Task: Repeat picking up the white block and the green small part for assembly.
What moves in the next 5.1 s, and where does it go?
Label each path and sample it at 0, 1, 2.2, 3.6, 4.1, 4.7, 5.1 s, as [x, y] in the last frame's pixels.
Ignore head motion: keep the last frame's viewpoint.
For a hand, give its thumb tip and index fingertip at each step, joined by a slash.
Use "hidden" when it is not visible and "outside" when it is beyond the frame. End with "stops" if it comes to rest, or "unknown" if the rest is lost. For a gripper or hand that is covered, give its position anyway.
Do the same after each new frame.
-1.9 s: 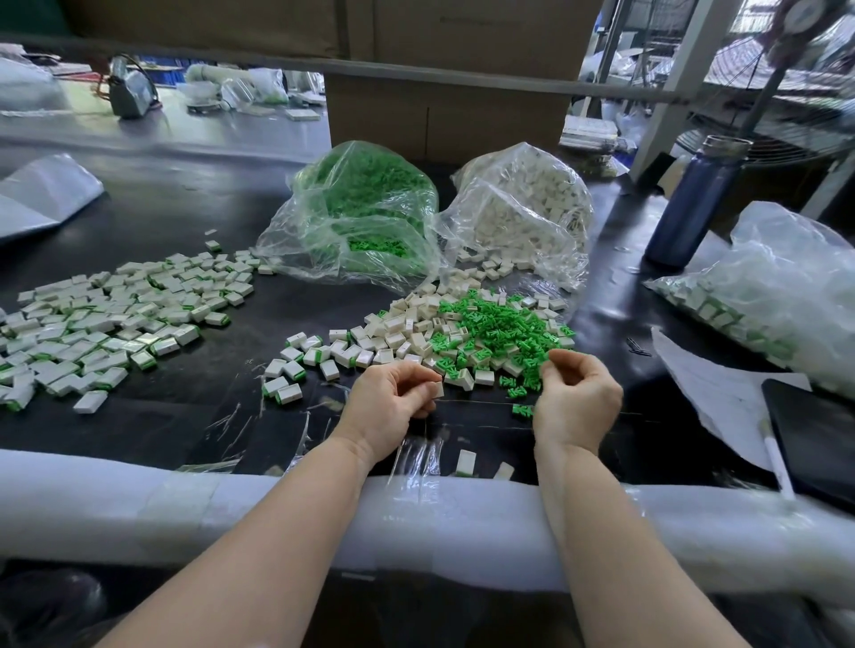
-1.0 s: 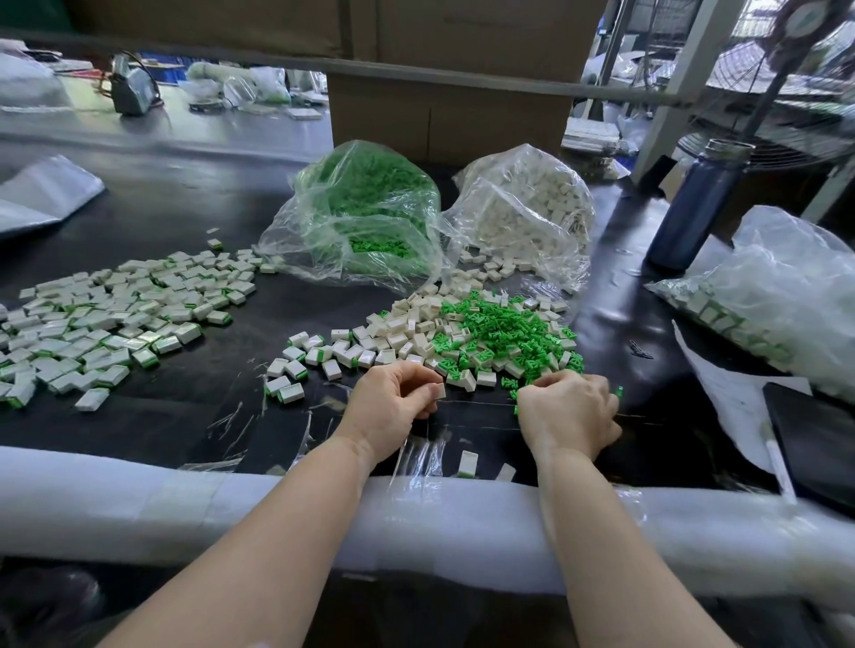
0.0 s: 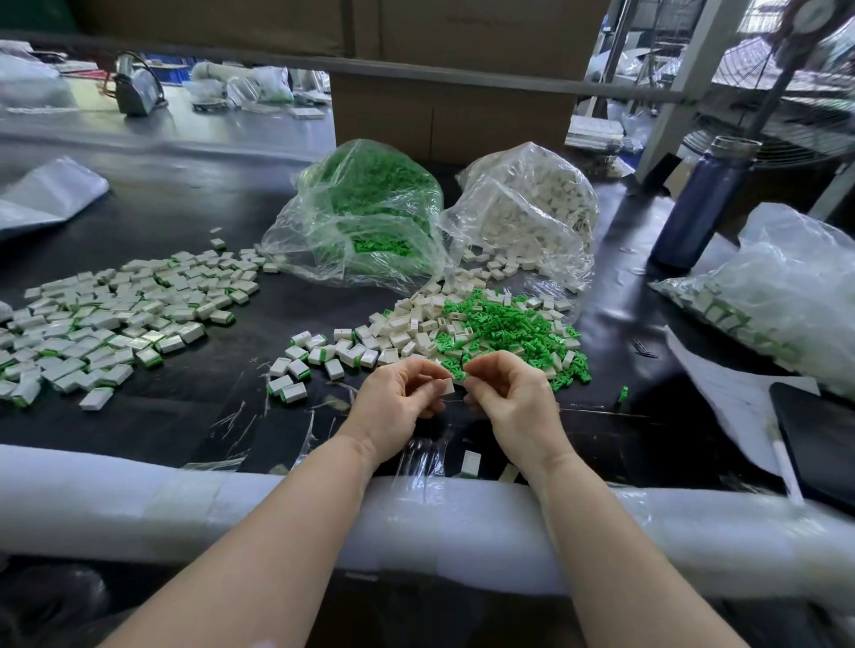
white block: [446, 386] [446, 389] [453, 411] [448, 390] [451, 383] [446, 380] [441, 387]
left hand: [446, 382]/[455, 379] [446, 383]/[455, 380] [454, 404]/[466, 405] [457, 399]/[461, 376] [449, 381]/[454, 394] [448, 385]/[461, 369] [443, 395]/[452, 390]
right hand: [463, 379]/[461, 370] [453, 389]/[450, 385] [456, 415]/[471, 404] [456, 383]/[459, 382] [456, 383]/[457, 391] [448, 386]/[459, 390] [448, 385]/[449, 387]

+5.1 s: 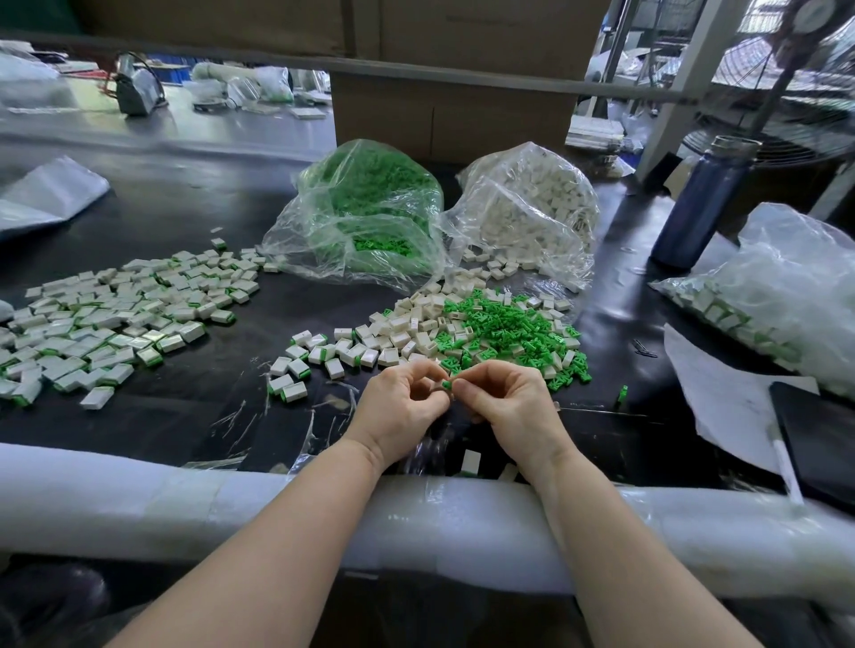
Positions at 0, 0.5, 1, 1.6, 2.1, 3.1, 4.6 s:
white block: [441, 386] hidden hidden hidden hidden [444, 388] [333, 363]
small green part: [446, 385] hidden hidden hidden hidden [450, 385] [330, 376]
left hand: [443, 394]/[452, 389] [458, 393]/[465, 381] [460, 400]/[469, 392] [462, 407]/[468, 402] [458, 405]/[464, 399] [461, 389]/[456, 385] [413, 370]/[415, 343]
right hand: [448, 384]/[449, 386] [444, 377]/[436, 386] [444, 383]/[435, 398] [450, 387]/[441, 404] [448, 385]/[436, 402] [451, 385]/[455, 384] [534, 380]/[540, 341]

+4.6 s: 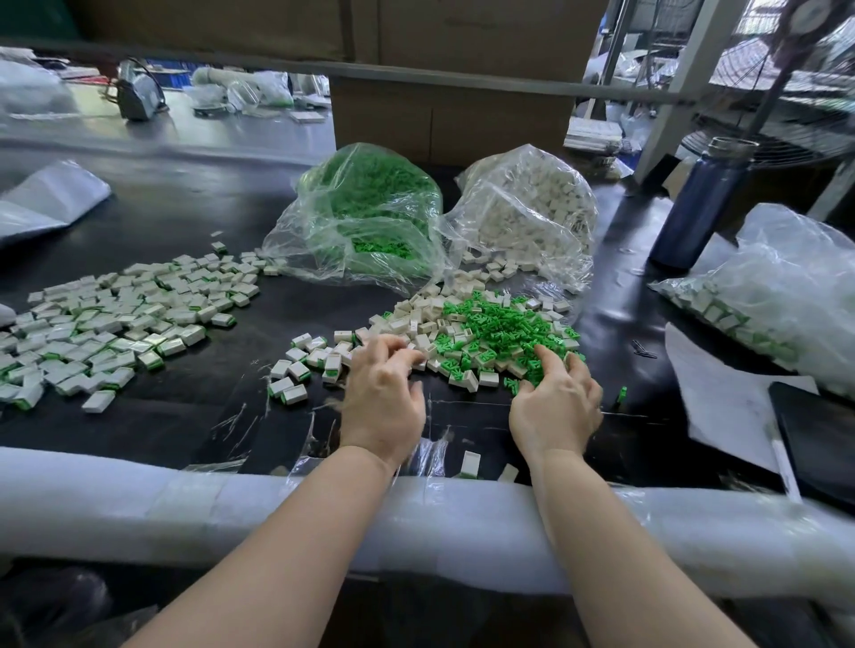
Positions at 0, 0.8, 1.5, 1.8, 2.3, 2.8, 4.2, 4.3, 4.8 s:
white block: hidden [461, 405] [461, 407] [459, 409] [434, 380] [441, 383] [458, 390] [455, 389] [444, 383]
small green part: hidden hidden hidden hidden hidden [484, 374] [459, 379] stops
left hand: [413, 372]/[415, 346] [456, 395]/[460, 372] [466, 398]/[465, 381] [459, 402]/[457, 388] [441, 375]/[441, 376] [447, 381]/[455, 366] [451, 389]/[453, 386] [452, 389]/[458, 387] [451, 387]/[459, 382]
right hand: [533, 381]/[538, 342] [482, 387]/[469, 361] [499, 397]/[492, 392] [503, 402]/[491, 388] [474, 388]/[464, 385] [487, 377]/[477, 367] [459, 381]/[465, 383] stops

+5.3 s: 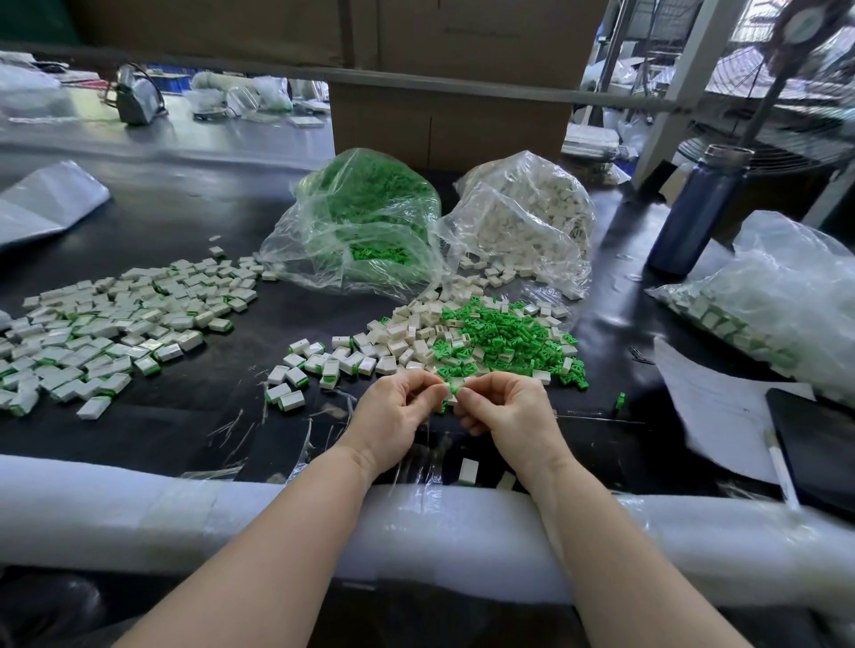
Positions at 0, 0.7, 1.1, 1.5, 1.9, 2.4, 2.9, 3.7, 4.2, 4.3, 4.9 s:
small green part: [454, 387] [453, 407] [454, 397] [455, 387] [454, 398] [453, 396] [452, 393] hidden hidden hidden [449, 392]
left hand: [447, 386]/[450, 391] [448, 404]/[450, 411] [452, 397]/[457, 400] [447, 392]/[451, 388] [448, 400]/[451, 401] [453, 403]/[453, 401] [455, 398]/[465, 387] [462, 412]/[466, 395] [452, 411]/[469, 404] [453, 413]/[470, 404] [455, 396]/[462, 389]
right hand: [453, 392]/[454, 393] [450, 408]/[455, 416] [449, 395]/[453, 400] [454, 391]/[456, 389] [451, 400]/[456, 409] [452, 408]/[458, 416] [454, 390]/[452, 393] [442, 389]/[429, 393] [444, 391]/[433, 399] [444, 392]/[434, 400] [449, 379]/[438, 382]

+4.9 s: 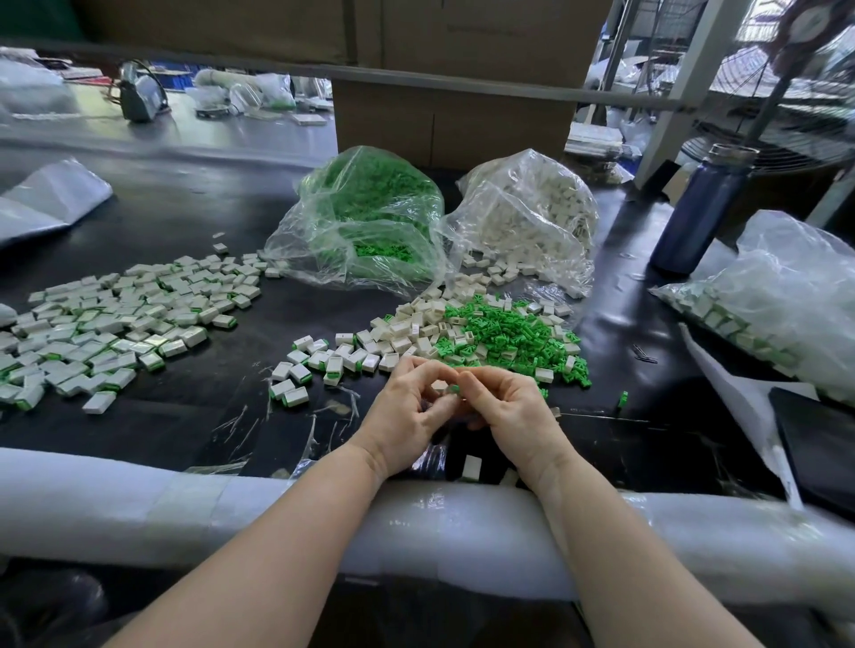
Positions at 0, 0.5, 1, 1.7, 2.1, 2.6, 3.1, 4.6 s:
white block: [440, 387] [444, 392] [416, 365] [287, 351] stops
small green part: [453, 389] [451, 391] [407, 365] [283, 358] stops
small green part: hidden hidden [486, 411] [486, 411] [484, 400] [481, 387] hidden [460, 389]
left hand: [459, 393]/[466, 386] [458, 393]/[458, 385] [412, 368]/[418, 354] [382, 372]/[362, 343] [442, 381]/[442, 361] [429, 380]/[428, 360] [443, 390]/[449, 395] [449, 389]/[454, 384]
right hand: [453, 376]/[442, 379] [452, 389]/[455, 389] [481, 366]/[485, 378] [511, 400]/[487, 390] [479, 392]/[485, 390] [479, 385]/[475, 378] [460, 390]/[460, 390] [461, 387]/[466, 387]

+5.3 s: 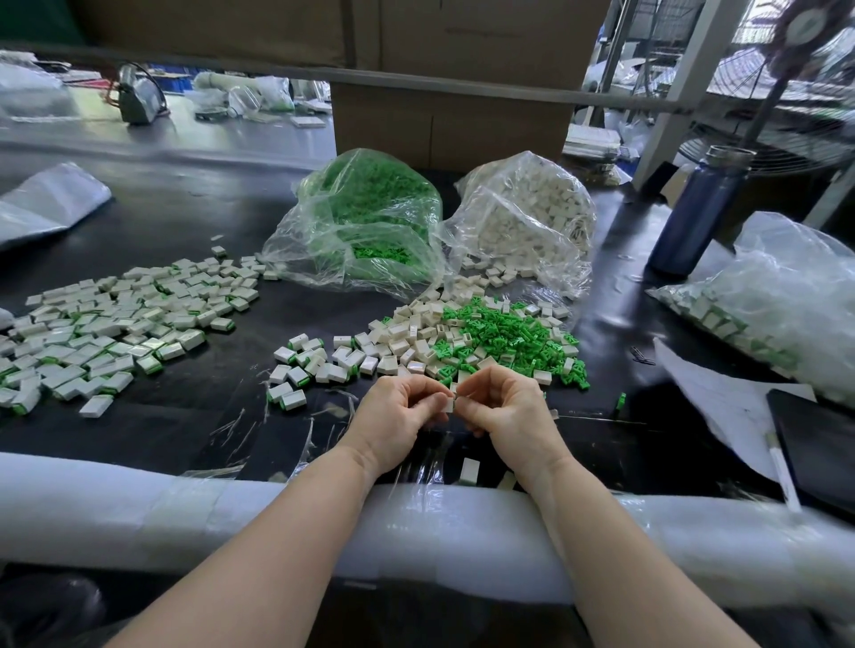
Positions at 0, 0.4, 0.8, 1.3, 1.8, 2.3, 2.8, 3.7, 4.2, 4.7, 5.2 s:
left hand: [445, 396]/[454, 397] [448, 404]/[461, 408] [454, 396]/[464, 389] [448, 390]/[454, 393] [450, 402]/[455, 409] [456, 398]/[460, 387] [445, 401]/[453, 396] [454, 408]/[467, 394] [456, 405]/[466, 394] [456, 413]/[468, 405] [455, 414]/[467, 406]
right hand: [451, 404]/[456, 396] [447, 413]/[458, 403] [453, 393]/[460, 392] [452, 389]/[455, 399] [450, 403]/[455, 413] [452, 388]/[462, 396] [447, 395]/[452, 396] [444, 387]/[434, 397] [443, 387]/[430, 393] [443, 392]/[438, 406] [444, 390]/[438, 404]

